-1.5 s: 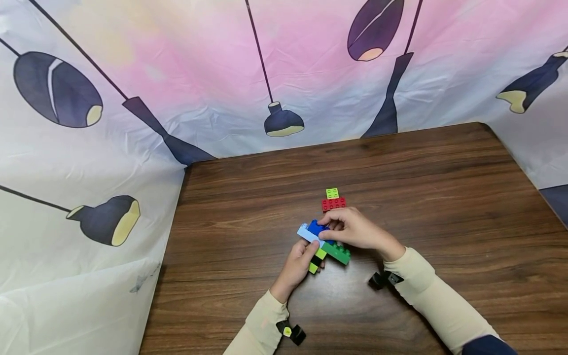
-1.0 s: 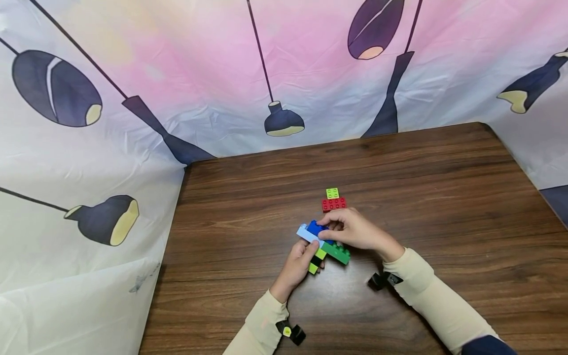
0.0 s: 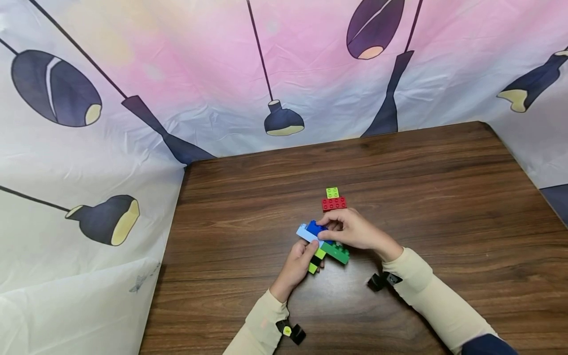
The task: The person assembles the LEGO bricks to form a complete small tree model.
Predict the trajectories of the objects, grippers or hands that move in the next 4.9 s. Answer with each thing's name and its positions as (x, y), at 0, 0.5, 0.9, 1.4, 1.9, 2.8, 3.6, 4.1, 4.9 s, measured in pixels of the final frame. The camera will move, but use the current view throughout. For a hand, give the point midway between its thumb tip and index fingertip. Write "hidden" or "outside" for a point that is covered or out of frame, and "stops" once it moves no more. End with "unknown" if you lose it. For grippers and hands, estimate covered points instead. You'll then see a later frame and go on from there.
small orange LEGO brick: hidden hidden hidden hidden (344, 214) (346, 224) (333, 232) stops
right hand: (311, 233) (311, 234) (311, 233) (318, 221) (337, 216) (340, 231) (326, 230) (325, 236) (325, 240)

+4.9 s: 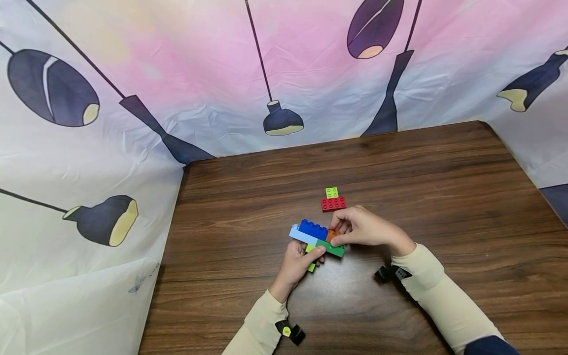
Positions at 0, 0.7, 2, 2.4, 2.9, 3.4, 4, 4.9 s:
red LEGO brick: (333, 203) (333, 203) (333, 203) (333, 203) (333, 203) (334, 206) (336, 218) (326, 220)
left hand: (317, 246) (316, 245) (315, 244) (312, 240) (308, 238) (308, 236) (311, 238) (312, 239)
right hand: (324, 240) (324, 240) (322, 240) (323, 236) (327, 204) (328, 212) (328, 221) (320, 216)

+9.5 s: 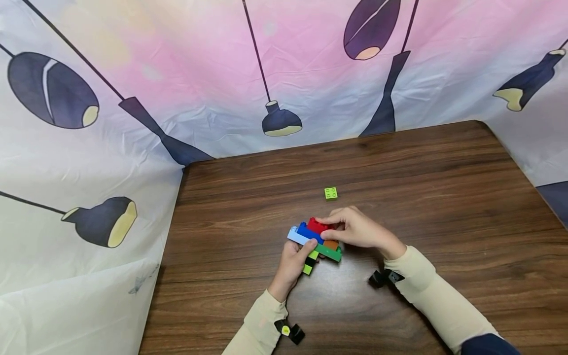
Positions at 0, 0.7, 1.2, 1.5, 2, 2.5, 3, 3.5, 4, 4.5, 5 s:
small lime green LEGO brick: (330, 193) (330, 193) (330, 193) (330, 193) (332, 203) (332, 213) (328, 212) (327, 212) (325, 215) stops
right hand: (312, 229) (312, 228) (321, 195) (321, 194) (322, 208) (323, 216) (321, 209) (319, 210) (318, 216) stops

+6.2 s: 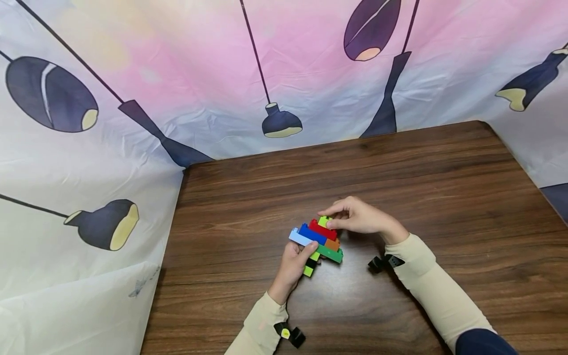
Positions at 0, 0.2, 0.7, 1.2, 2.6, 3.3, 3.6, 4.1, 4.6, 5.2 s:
LEGO tree assembly: (316, 248) (315, 249) (314, 246) (313, 241) (340, 233) (338, 229) (338, 228) (337, 225) stops
dark blue LEGO brick: (312, 236) (313, 236) (310, 233) (306, 229) (332, 224) (330, 220) (330, 219) (329, 216) stops
small orange LEGO brick: (332, 245) (332, 246) (330, 241) (329, 233) (353, 222) (352, 218) (351, 216) (350, 214) stops
red LEGO brick: (323, 230) (323, 231) (320, 227) (315, 221) (338, 215) (337, 211) (336, 209) (336, 207) stops
small lime green LEGO brick: (325, 222) (325, 222) (322, 217) (316, 211) (336, 206) (335, 201) (335, 200) stops
right hand: (317, 222) (316, 222) (315, 218) (324, 235) (351, 223) (348, 220) (349, 219) (348, 216) stops

